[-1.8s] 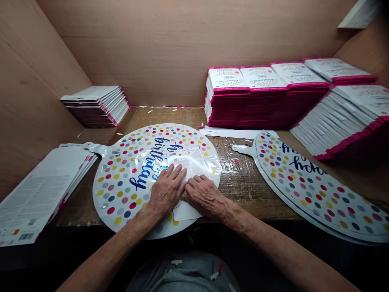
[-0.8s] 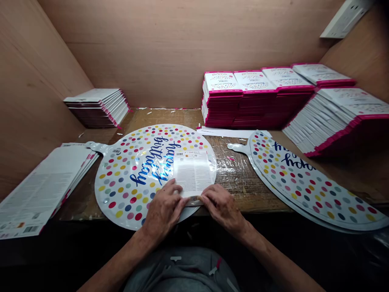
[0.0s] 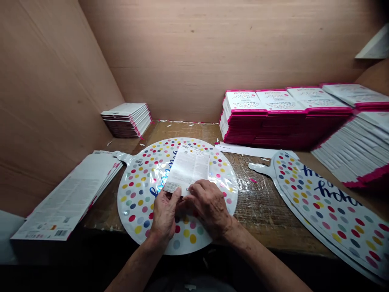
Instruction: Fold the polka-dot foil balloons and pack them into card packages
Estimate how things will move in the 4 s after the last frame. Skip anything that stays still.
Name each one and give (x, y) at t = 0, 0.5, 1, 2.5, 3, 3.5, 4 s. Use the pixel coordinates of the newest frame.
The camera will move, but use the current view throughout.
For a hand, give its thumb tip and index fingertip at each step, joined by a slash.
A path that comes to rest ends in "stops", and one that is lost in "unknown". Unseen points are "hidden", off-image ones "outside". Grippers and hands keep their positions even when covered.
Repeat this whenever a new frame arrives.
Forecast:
white card package with pink trim: (189, 170) (152, 156) (122, 111) stops
polka-dot birthday foil balloon: (170, 191) (170, 191) (170, 191) (180, 186) (181, 188) (157, 171) (171, 191)
left hand: (182, 186)/(180, 182) (134, 165)/(137, 168) (107, 116)/(104, 119) (130, 198)/(122, 208) (124, 174)/(130, 173) (133, 171)/(131, 172) unknown
right hand: (188, 194)/(191, 194) (148, 181)/(152, 184) (148, 228)/(151, 229) (129, 169)/(130, 164) (138, 168)/(136, 169) (178, 170)/(179, 176) (210, 179)/(214, 185)

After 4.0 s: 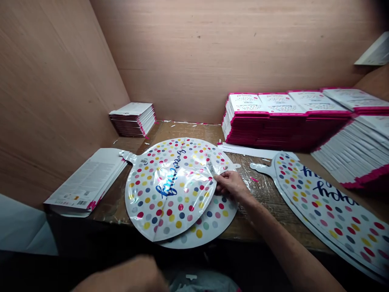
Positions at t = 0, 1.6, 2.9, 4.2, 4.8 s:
polka-dot birthday foil balloon: (175, 188) (201, 162) (209, 163) (184, 166) (187, 179)
right hand: (213, 177)/(217, 183) (212, 150)/(219, 158) (204, 196)/(202, 189) (170, 180)/(169, 177) (204, 182)/(198, 186)

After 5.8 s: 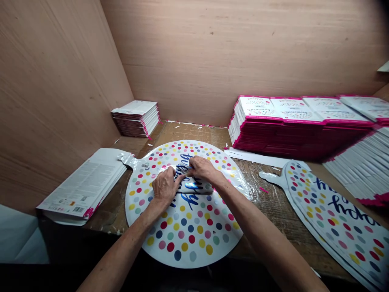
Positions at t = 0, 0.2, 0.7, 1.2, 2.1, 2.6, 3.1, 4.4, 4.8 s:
polka-dot birthday foil balloon: (191, 182) (188, 201) (203, 221) (204, 222) (195, 216) (195, 207) (200, 205) hidden hidden
white card package with pink trim: (85, 182) (85, 182) (82, 183) (118, 180) (173, 176) (174, 166) (181, 157) (190, 179) (201, 199)
left hand: (182, 175)/(173, 173) (181, 178)/(178, 178) (108, 182)/(102, 185) unknown
right hand: (188, 173)/(191, 169) (182, 188)/(182, 180) (195, 200)/(205, 206) (197, 199)/(204, 206) (188, 198)/(195, 199) (190, 187)/(197, 188) (202, 178)/(209, 186) unknown

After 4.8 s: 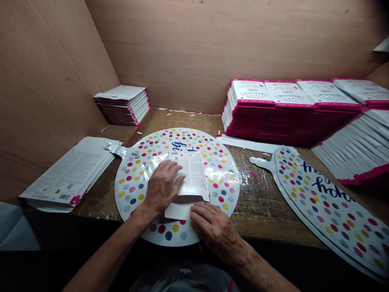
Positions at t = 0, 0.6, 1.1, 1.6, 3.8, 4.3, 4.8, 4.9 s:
white card package with pink trim: (188, 182) (195, 191) (203, 192) (205, 190) (120, 94) stops
polka-dot birthday foil balloon: (176, 182) (176, 182) (176, 182) (176, 182) (176, 182) (149, 181) (166, 181) (172, 179)
left hand: (181, 176)/(179, 175) (197, 189)/(198, 180) (205, 192)/(206, 181) (203, 241)/(203, 221) (108, 127)/(106, 134) (129, 186)/(129, 190) (113, 167)/(120, 169) (119, 161)/(125, 164)
right hand: (196, 221)/(189, 216) (197, 209)/(198, 209) (230, 253)/(241, 248) (222, 235)/(217, 225) (135, 198)/(139, 203) unknown

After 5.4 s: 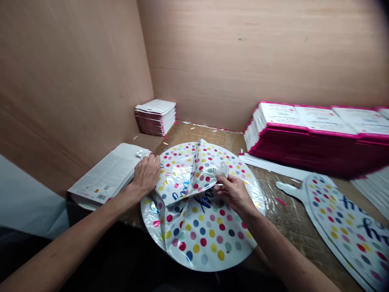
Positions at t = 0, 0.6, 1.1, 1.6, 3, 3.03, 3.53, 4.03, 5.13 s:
polka-dot birthday foil balloon: (185, 178) (190, 189) (197, 195) (237, 196) (224, 168) (224, 168) (219, 166) (235, 173) (212, 179)
left hand: (168, 165)/(166, 162) (205, 247)/(192, 250) (201, 240)/(185, 259) (233, 217)/(203, 239) (201, 168)/(197, 166) (200, 168)/(196, 164) (203, 171)/(194, 160) (210, 171)/(201, 169) (190, 181)/(188, 187)
right hand: (214, 175)/(216, 178) (238, 182)/(238, 191) (224, 190)/(221, 181) (246, 254)/(289, 228) (252, 176)/(252, 183) (253, 176)/(254, 185) (240, 181)/(240, 168) unknown

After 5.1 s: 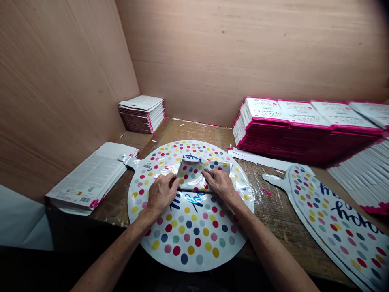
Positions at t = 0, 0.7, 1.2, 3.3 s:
polka-dot birthday foil balloon: (201, 175) (205, 173) (195, 192) (211, 214)
left hand: (178, 179)/(177, 185) (179, 169)/(176, 169) (175, 189)/(192, 190) (115, 176)/(112, 182)
right hand: (203, 170)/(209, 181) (191, 176)/(194, 166) (202, 212)/(193, 206) (205, 192)/(213, 199)

